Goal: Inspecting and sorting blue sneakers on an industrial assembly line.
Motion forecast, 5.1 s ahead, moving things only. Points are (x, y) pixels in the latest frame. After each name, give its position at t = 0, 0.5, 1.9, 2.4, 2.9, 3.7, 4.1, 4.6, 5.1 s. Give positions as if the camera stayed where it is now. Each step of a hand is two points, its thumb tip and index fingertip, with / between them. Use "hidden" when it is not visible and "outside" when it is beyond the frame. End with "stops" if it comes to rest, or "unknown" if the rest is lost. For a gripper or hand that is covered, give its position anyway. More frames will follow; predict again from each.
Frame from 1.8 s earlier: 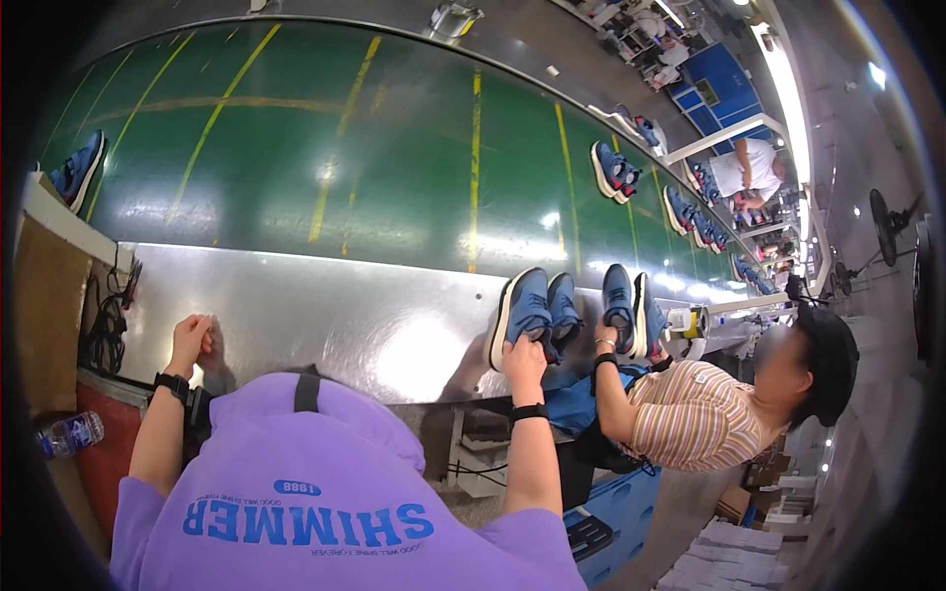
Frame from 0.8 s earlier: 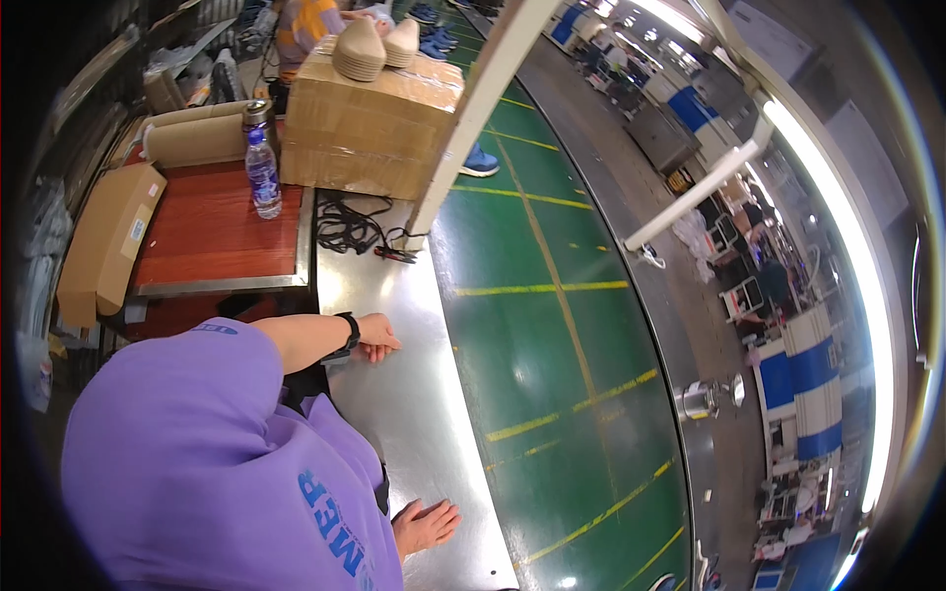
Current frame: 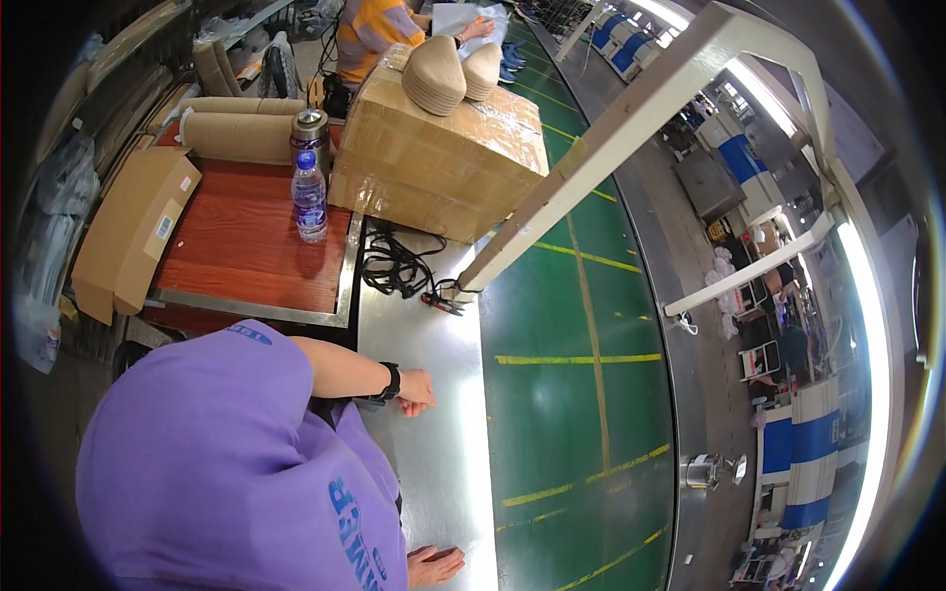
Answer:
blue sneaker with white sole: (550, 224) (550, 224) (550, 224) (588, 227) (578, 249) (455, 392) (451, 396) (448, 423) (445, 428)
blue sneaker with white sole: hidden hidden (503, 177) (527, 194) (517, 220) (458, 341) (437, 345) stops
left hand: (434, 404)/(419, 409) (480, 404)/(483, 396) (509, 149)/(506, 142) (511, 183)/(518, 170) (493, 205)/(490, 194) (414, 377)/(410, 352) (395, 416)/(404, 404) (387, 434)/(394, 421) (390, 441)/(390, 422)
right hand: (436, 547)/(455, 551) (478, 536)/(496, 549) (472, 511)/(480, 521) (464, 513)/(473, 525) (464, 508)/(468, 522) (472, 492)/(483, 505) (462, 472)/(468, 481) (446, 441)/(425, 449) (454, 447)/(439, 455)

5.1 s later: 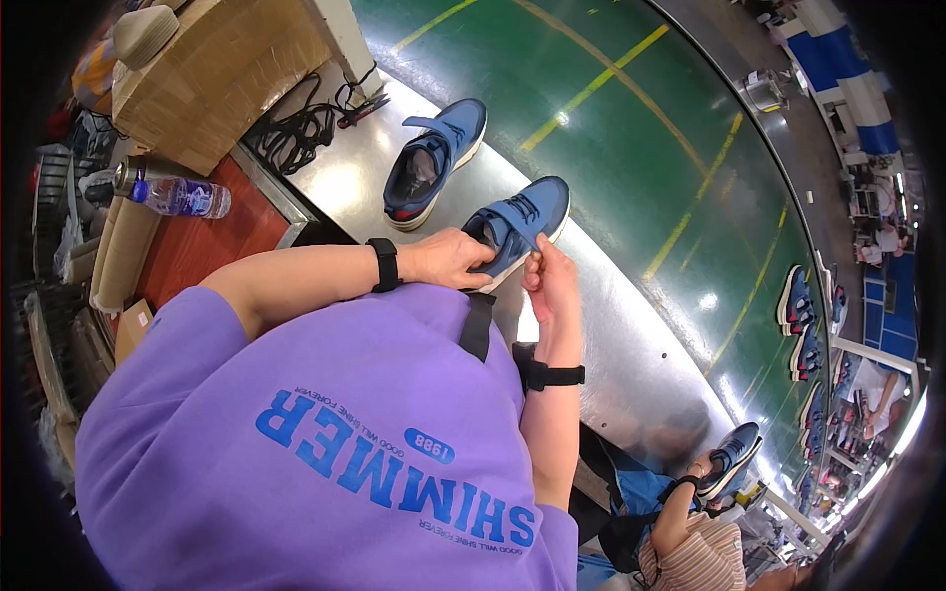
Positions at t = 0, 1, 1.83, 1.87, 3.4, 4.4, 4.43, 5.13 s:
blue sneaker with white sole: (517, 226) (519, 226) (519, 226) (518, 227) (564, 253) stops
blue sneaker with white sole: (435, 161) (435, 161) (435, 161) (435, 161) (459, 156) (474, 198) (473, 199) (486, 194)
left hand: (485, 282)/(469, 266) (512, 257)/(526, 236) (511, 257)/(527, 238) (508, 257)/(525, 230) (465, 188)/(479, 176) (483, 187)/(472, 213) (486, 182)/(477, 209) (490, 203)/(453, 237)
right hand: (542, 233)/(537, 253) (517, 268)/(544, 239) (521, 275)/(550, 250) (520, 276)/(547, 250) (424, 223)/(442, 211) (459, 258)/(481, 257) (460, 259)/(483, 258) (463, 245)/(483, 245)

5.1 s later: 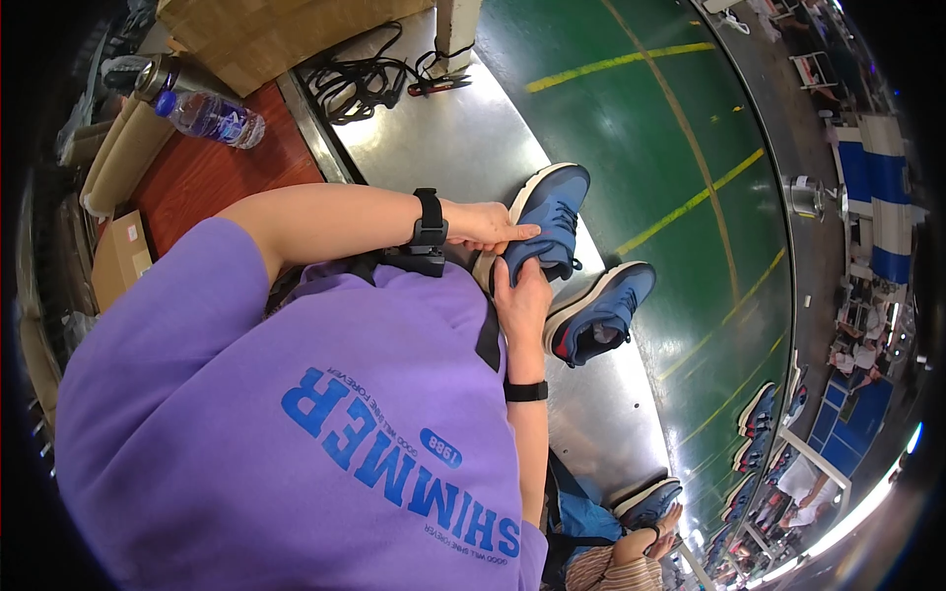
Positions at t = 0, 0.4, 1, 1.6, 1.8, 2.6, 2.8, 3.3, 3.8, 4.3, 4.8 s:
blue sneaker with white sole: (602, 312) (602, 312) (632, 358) (648, 472) stops
blue sneaker with white sole: (541, 225) (539, 221) (588, 310) (631, 446) (638, 448) (628, 449) stops
left hand: (539, 232)/(492, 252) (530, 224)/(527, 220) (493, 220)/(488, 221) (478, 194)/(481, 194) (460, 158)/(465, 147) (446, 140)/(450, 110) unknown
right hand: (499, 263)/(517, 267) (488, 253)/(507, 258) (537, 329)/(546, 337) (600, 452)/(607, 459) (609, 444)/(621, 454) (570, 365)/(589, 386) stops

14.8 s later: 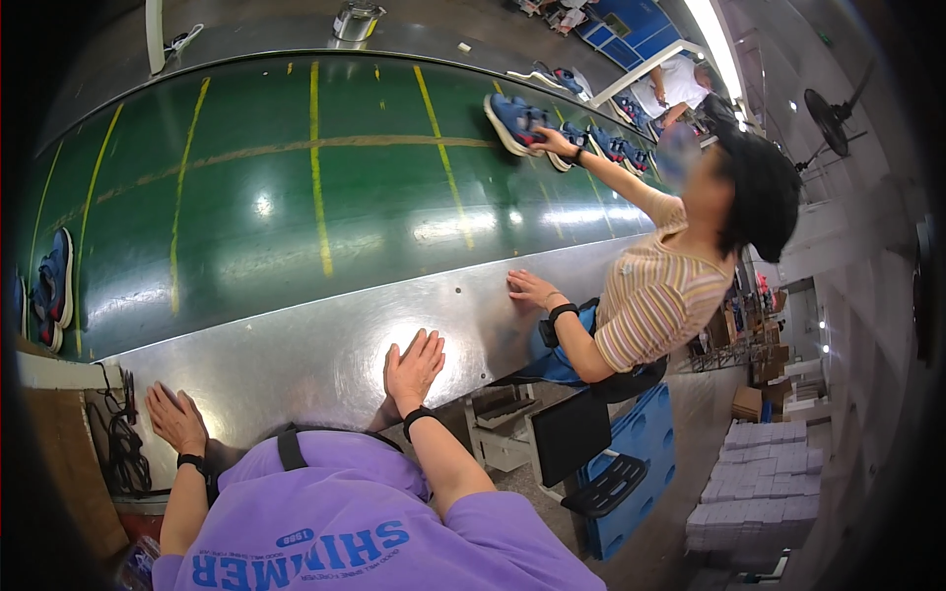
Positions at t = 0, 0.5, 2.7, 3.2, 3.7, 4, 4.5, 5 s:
right hand: (395, 348)/(426, 331) (396, 345)/(426, 330) (392, 355)/(417, 336) (391, 349)/(416, 330) (388, 350)/(413, 330) (391, 351)/(417, 332) (407, 347)/(431, 329) (428, 338)/(451, 322)

